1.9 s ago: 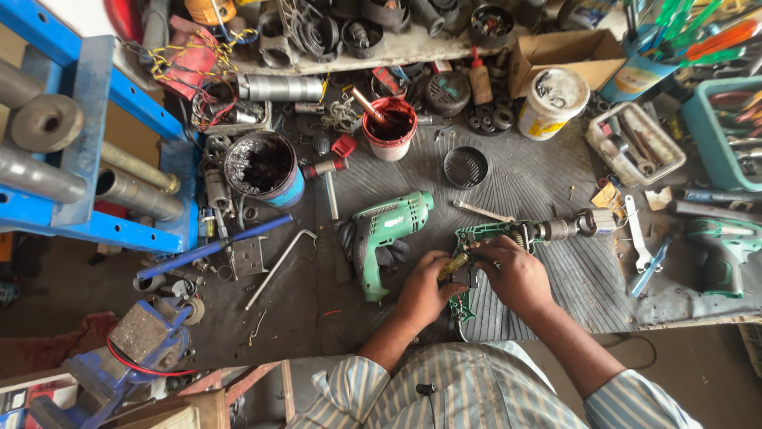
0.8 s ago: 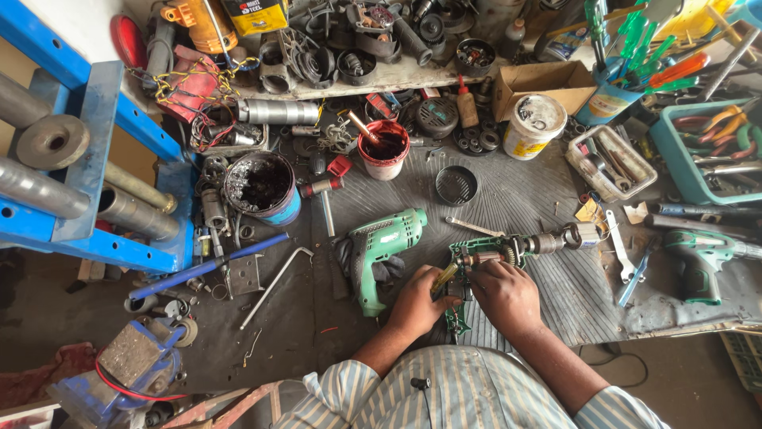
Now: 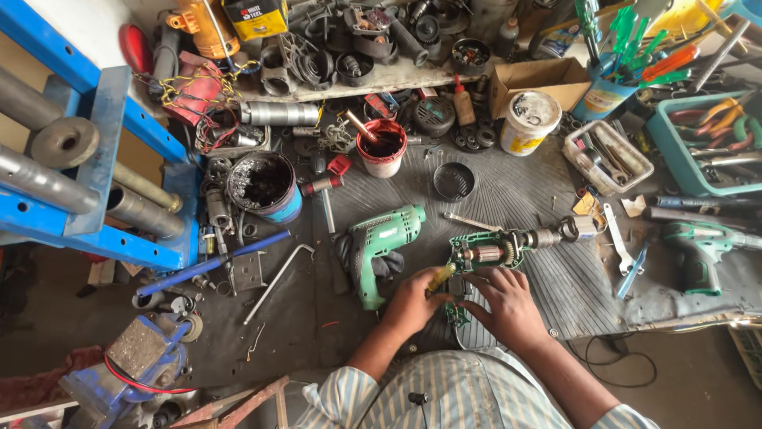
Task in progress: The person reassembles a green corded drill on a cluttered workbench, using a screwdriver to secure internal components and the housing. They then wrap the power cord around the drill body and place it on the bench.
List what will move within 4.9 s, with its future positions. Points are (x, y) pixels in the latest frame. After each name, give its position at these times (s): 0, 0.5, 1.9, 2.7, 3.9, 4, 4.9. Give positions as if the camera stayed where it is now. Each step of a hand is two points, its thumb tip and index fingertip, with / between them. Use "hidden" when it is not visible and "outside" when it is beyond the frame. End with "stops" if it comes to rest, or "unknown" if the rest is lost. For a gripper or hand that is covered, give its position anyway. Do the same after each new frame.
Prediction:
small yellow screwdriver: (442, 276) (438, 272) (436, 266) (435, 263) (436, 263) (435, 263) (418, 271)
left hand: (456, 297)/(447, 267) (447, 278)/(446, 267) (455, 277)/(443, 279) (457, 276)/(446, 273) (454, 278)/(441, 279) (454, 279)/(441, 276) (442, 277)/(430, 281)

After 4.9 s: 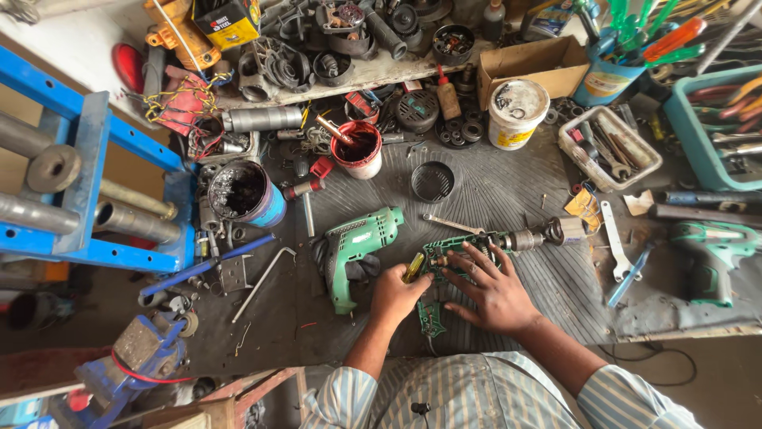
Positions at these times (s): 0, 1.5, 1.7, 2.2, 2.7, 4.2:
green drill housing half: (358, 241) (358, 241) (358, 241) (358, 239) (448, 259) (469, 264)
small yellow screwdriver: (414, 267) (425, 261) (402, 259) (390, 271) stops
left hand: (432, 275)/(422, 279) (434, 266)/(424, 250) (405, 266)/(394, 249) (365, 257)/(352, 206) (447, 279)/(446, 222) (468, 288)/(470, 236)
right hand: (448, 308)/(444, 270) (534, 255)/(539, 234) (536, 262)/(541, 240) (524, 264)/(527, 245) (533, 268)/(537, 245) (501, 242)/(494, 232)

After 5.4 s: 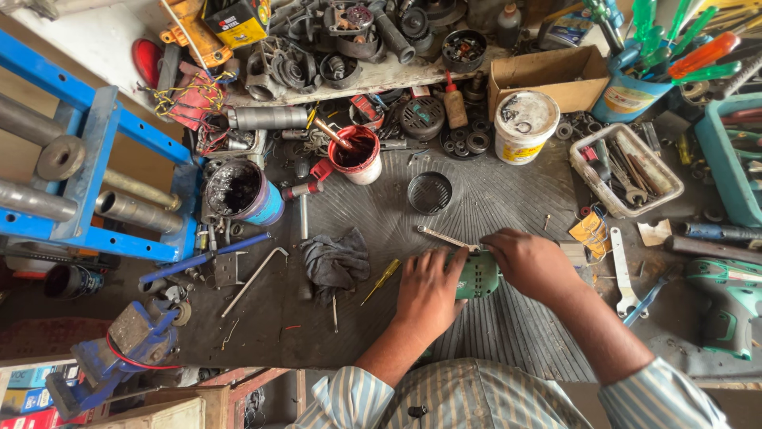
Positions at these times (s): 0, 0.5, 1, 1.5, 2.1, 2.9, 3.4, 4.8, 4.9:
green corded drill: (467, 280) (469, 281) (460, 280) (470, 280) (468, 278) (450, 276) (462, 282) (453, 282) (455, 282)
green drill housing half: (464, 279) (468, 280) (459, 280) (469, 280) (467, 278) (448, 276) (462, 284) (454, 282) (456, 282)
green-handled screwdriver: (335, 307) (335, 307) (335, 307) (335, 307) (335, 307) (335, 307) (335, 307) (347, 296) (352, 293)
left hand: (463, 300)/(465, 247) (471, 303)/(458, 249) (458, 307)/(453, 241) (470, 303)/(459, 250) (479, 298)/(469, 247) (444, 312)/(435, 299) (458, 323)/(454, 318) (366, 308)/(349, 303) (369, 304)/(354, 300)
right hand: (491, 251)/(486, 244) (473, 262)/(466, 254) (456, 263)/(453, 254) (487, 279)/(478, 260) (496, 277)/(490, 251) (421, 262)/(442, 245) (430, 270)/(448, 263) (444, 262)/(456, 260) (444, 263)/(457, 259)

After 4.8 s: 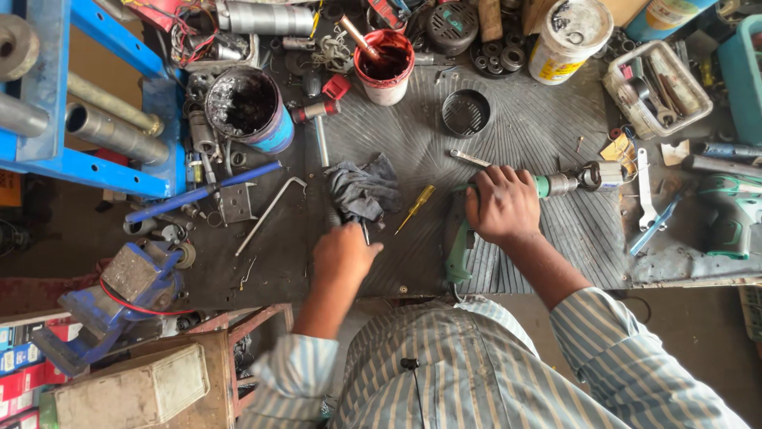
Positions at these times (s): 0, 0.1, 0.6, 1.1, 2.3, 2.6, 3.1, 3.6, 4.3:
green-handled screwdriver: (364, 229) (367, 226) (386, 204) (433, 195) (454, 206) (459, 208) (461, 206) (442, 204) (414, 194)
left hand: (380, 241)/(360, 238) (380, 238)/(364, 234) (415, 228)/(407, 184) (436, 207)/(416, 172) (434, 201)/(451, 172) (451, 194)/(452, 165) (450, 208)/(460, 180) (442, 204)/(444, 177) (401, 183)/(405, 151)
right hand: (470, 190)/(481, 188) (470, 191)/(481, 187) (465, 191)/(477, 188) (458, 193)/(468, 191) (449, 191)/(461, 186) stops

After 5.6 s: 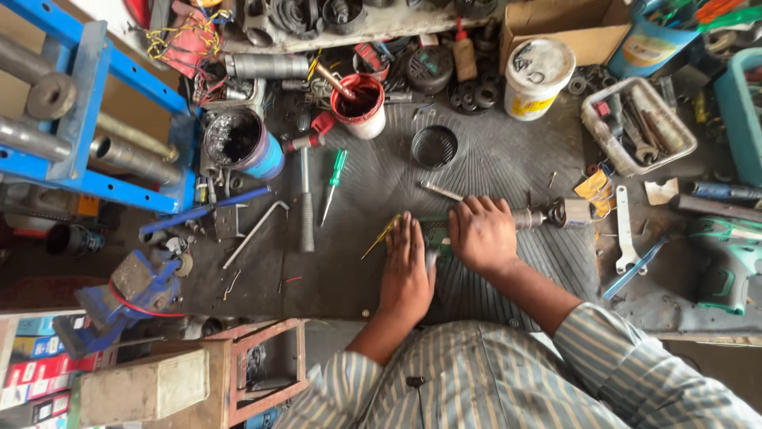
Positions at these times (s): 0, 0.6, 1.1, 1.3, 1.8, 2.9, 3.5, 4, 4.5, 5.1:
green corded drill: (460, 234) (457, 235) (456, 236) (458, 231) (464, 221) (465, 234) (474, 245) (521, 278) (511, 256) (472, 273)
green drill housing half: (452, 234) (450, 235) (452, 236) (453, 232) (459, 220) (460, 234) (470, 245) (518, 283) (508, 263) (472, 277)
dark grey rag: (417, 262) (417, 284) (326, 265) (307, 250) stops
left hand: (434, 258)/(414, 222) (414, 303)/(439, 279) (366, 268)/(331, 241) (437, 282)/(396, 228) (433, 255)/(426, 241) (408, 310)/(409, 300) (442, 282)/(429, 251) (412, 323)/(408, 289) (311, 321)/(315, 307) (455, 219)/(458, 212)
right hand: (453, 212)/(459, 214) (455, 212)/(462, 214) (442, 232)/(457, 202) (484, 224)/(488, 203) (458, 333)/(447, 298) (492, 359)/(494, 339) (541, 256)/(495, 263) (527, 258)/(518, 235) (509, 270)/(525, 205) (470, 305)/(478, 242)

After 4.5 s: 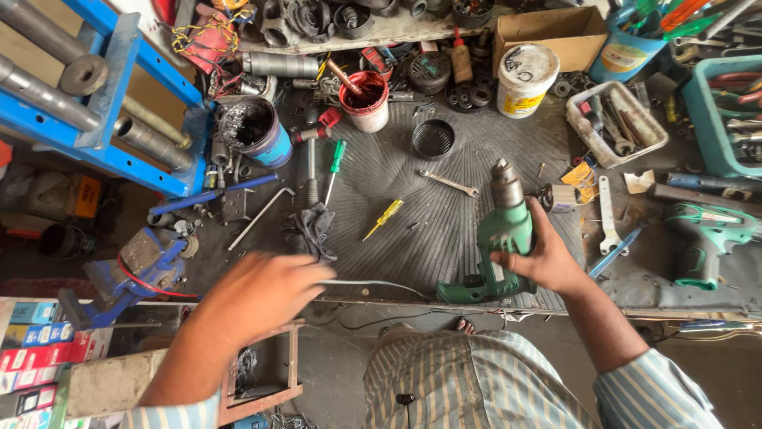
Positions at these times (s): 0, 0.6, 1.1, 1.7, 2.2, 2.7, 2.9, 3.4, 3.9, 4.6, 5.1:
green corded drill: (504, 244) (467, 253) (541, 218) (506, 232) (502, 273) (540, 242) (545, 235) (560, 225) (501, 252) (493, 246) (492, 243)
green drill housing half: (500, 250) (467, 257) (539, 221) (504, 239) (502, 276) (537, 249) (543, 242) (562, 230) (501, 254) (492, 246) (492, 240)
left hand: (315, 292)/(319, 280) (452, 203)/(455, 197) (460, 308)/(458, 322) (394, 270)/(382, 246) (476, 248)/(467, 219) (477, 250)/(476, 260) (435, 262)/(429, 272) (481, 313)/(487, 314) (467, 282)/(465, 284) (486, 329)/(484, 279) (482, 326)/(479, 272)
right hand: (501, 258)/(516, 197) (465, 285)/(473, 225) (570, 190)/(561, 174) (500, 230)/(522, 169) (495, 310)/(479, 238) (536, 235)/(571, 168) (535, 232)/(566, 168) (587, 184)/(572, 158) (495, 222)/(491, 206) (527, 347)/(528, 334) (521, 373)/(513, 358)

